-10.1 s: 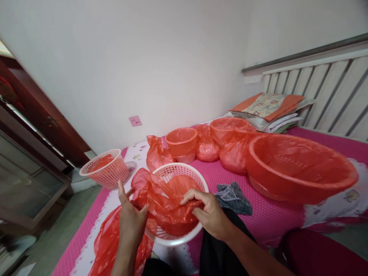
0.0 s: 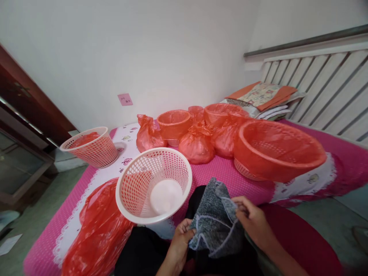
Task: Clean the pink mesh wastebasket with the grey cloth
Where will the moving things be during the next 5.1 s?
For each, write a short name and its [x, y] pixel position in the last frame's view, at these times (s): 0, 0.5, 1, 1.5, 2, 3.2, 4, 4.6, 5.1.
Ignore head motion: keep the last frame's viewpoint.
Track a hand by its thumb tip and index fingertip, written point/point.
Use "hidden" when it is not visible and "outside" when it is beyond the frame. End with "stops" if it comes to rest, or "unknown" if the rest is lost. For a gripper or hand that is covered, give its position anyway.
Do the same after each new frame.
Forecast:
grey cloth: [216, 219] [214, 217] [217, 228] [214, 221] [218, 222] [220, 224] [218, 232] [219, 230] [215, 215]
left hand: [200, 230]/[197, 227] [201, 239]/[199, 232] [197, 233]/[194, 219] [184, 214]/[188, 209] [188, 216]/[187, 214] outside/[213, 273] outside [202, 238]/[202, 239] [197, 232]/[189, 219]
right hand: [235, 210]/[230, 204] [239, 214]/[235, 210] [230, 194]/[230, 199] [225, 179]/[228, 184] [234, 205]/[229, 201] [253, 230]/[253, 231] [248, 244]/[254, 250] [232, 204]/[229, 206] [236, 208]/[237, 202]

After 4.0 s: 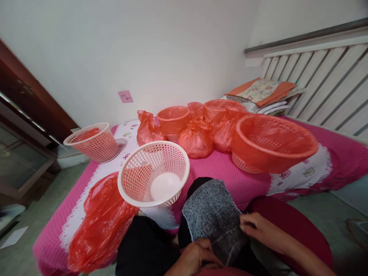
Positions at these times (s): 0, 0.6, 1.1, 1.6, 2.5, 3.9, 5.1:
grey cloth: [214, 219] [215, 218] [212, 204] [213, 208] [214, 209] [228, 214] [217, 225]
left hand: [223, 268]/[230, 270] [199, 224]/[199, 226] [194, 219]/[187, 208] [211, 246]/[205, 251] [191, 212]/[186, 215] [205, 231]/[206, 219] [209, 232]/[212, 215]
right hand: [242, 229]/[247, 235] [228, 194]/[225, 196] [232, 197]/[233, 192] [237, 223]/[237, 232] [240, 205]/[243, 211] [254, 197]/[245, 192] [224, 207]/[215, 213]

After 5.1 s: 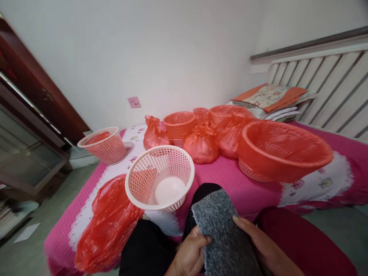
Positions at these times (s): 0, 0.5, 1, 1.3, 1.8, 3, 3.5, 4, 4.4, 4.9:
grey cloth: [223, 234] [215, 230] [209, 233] [205, 230] [209, 214] [198, 236] [196, 240] [207, 230] [229, 191] [213, 195]
left hand: [215, 241]/[217, 222] [198, 231]/[207, 228] [199, 232]/[199, 220] [197, 231]/[196, 219] [201, 229]/[207, 232] [197, 232]/[194, 213] [187, 224]/[188, 217] [189, 222]/[192, 215] [147, 226]/[151, 216] [160, 210]/[161, 201]
right hand: [230, 216]/[221, 221] [223, 214]/[216, 212] [223, 221]/[217, 200] [216, 234]/[209, 213] [221, 227]/[217, 220] [206, 228]/[207, 228] [202, 239]/[200, 234] [215, 221]/[209, 221] [230, 196]/[230, 190] [214, 204]/[209, 192]

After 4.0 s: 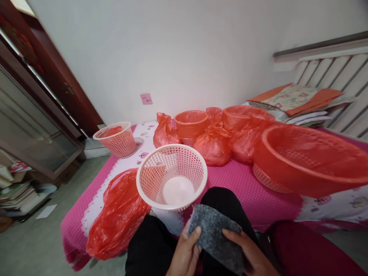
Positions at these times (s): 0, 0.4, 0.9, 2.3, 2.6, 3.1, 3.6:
pink mesh wastebasket: [173, 178] [173, 178] [178, 181] [188, 174] [189, 176] [189, 181] [190, 182]
grey cloth: [217, 236] [242, 197] [225, 200] [252, 172] [192, 171] [181, 165] [185, 168]
left hand: [199, 225]/[202, 218] [156, 224]/[159, 214] [169, 210]/[170, 200] [183, 200]/[182, 194] [183, 203]/[183, 199] [184, 209]/[183, 199] [184, 211]/[183, 201]
right hand: [226, 228]/[219, 227] [243, 203]/[244, 196] [225, 210]/[220, 196] [247, 183]/[247, 171] [196, 175]/[187, 169] [181, 175]/[179, 174] [186, 173]/[184, 171]

